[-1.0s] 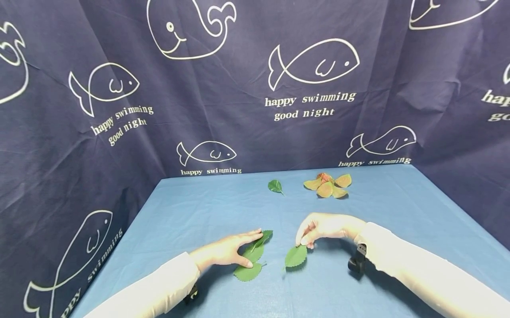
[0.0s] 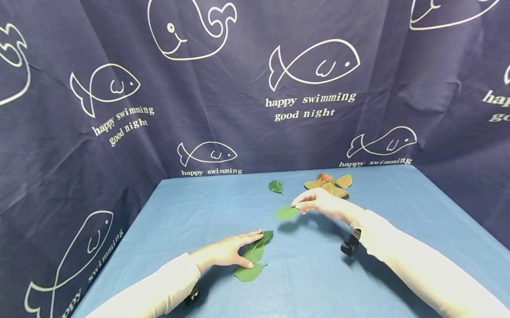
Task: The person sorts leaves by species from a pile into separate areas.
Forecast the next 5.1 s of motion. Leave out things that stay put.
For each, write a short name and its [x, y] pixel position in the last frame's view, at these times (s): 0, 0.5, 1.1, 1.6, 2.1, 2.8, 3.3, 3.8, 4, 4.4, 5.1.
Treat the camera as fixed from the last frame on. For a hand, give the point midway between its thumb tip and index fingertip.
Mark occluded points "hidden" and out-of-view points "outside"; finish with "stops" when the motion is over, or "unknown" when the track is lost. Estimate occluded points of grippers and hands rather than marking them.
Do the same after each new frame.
light green leaf: [288, 213] [279, 197] [273, 190] [270, 189] [266, 188] [265, 191] stops
right hand: [299, 207] [291, 192] [287, 187] [283, 186] [278, 186] [277, 190] [280, 189] [280, 191] [278, 194] [272, 206] [271, 232]

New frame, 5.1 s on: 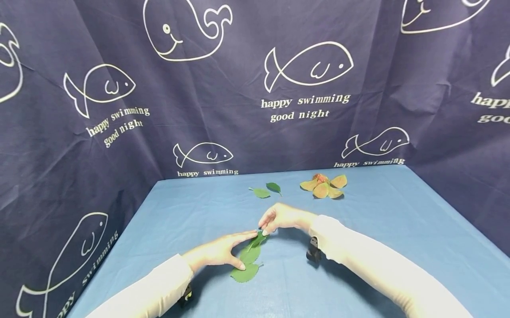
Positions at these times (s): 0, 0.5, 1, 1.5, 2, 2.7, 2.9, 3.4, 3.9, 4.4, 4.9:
dark green veined leaf: [259, 238] [261, 240] [262, 239] [265, 233] [271, 218] [278, 205] [279, 201] [283, 195] [287, 197] stops
right hand: [267, 232] [269, 237] [271, 233] [274, 228] [282, 217] [289, 204] [290, 201] [294, 198] [297, 201] stops

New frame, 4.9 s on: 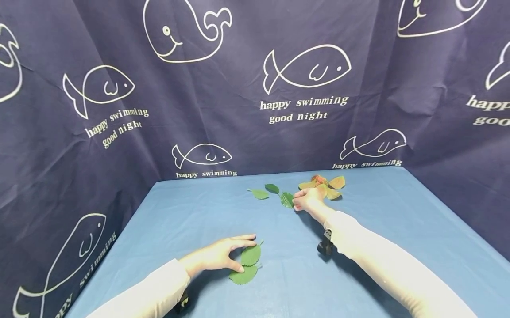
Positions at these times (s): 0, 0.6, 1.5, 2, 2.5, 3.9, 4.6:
light green leaf: [250, 255] [250, 255] [250, 255] [248, 257] [249, 258] [256, 234] [267, 206]
light green leaf: [243, 275] [243, 275] [243, 275] [245, 274] [245, 274] [243, 257] [244, 232]
left hand: [256, 258] [254, 256] [244, 271] [243, 276] [243, 275] [240, 257] [240, 233]
right hand: [299, 200] [282, 207] [262, 237] [259, 248] [262, 252] [270, 234] [281, 210]

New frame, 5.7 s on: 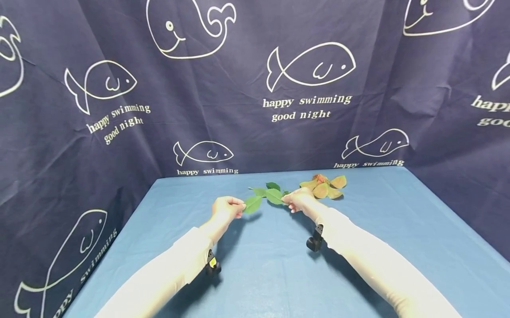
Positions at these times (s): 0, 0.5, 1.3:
left hand: [249, 207] [254, 199] [259, 202]

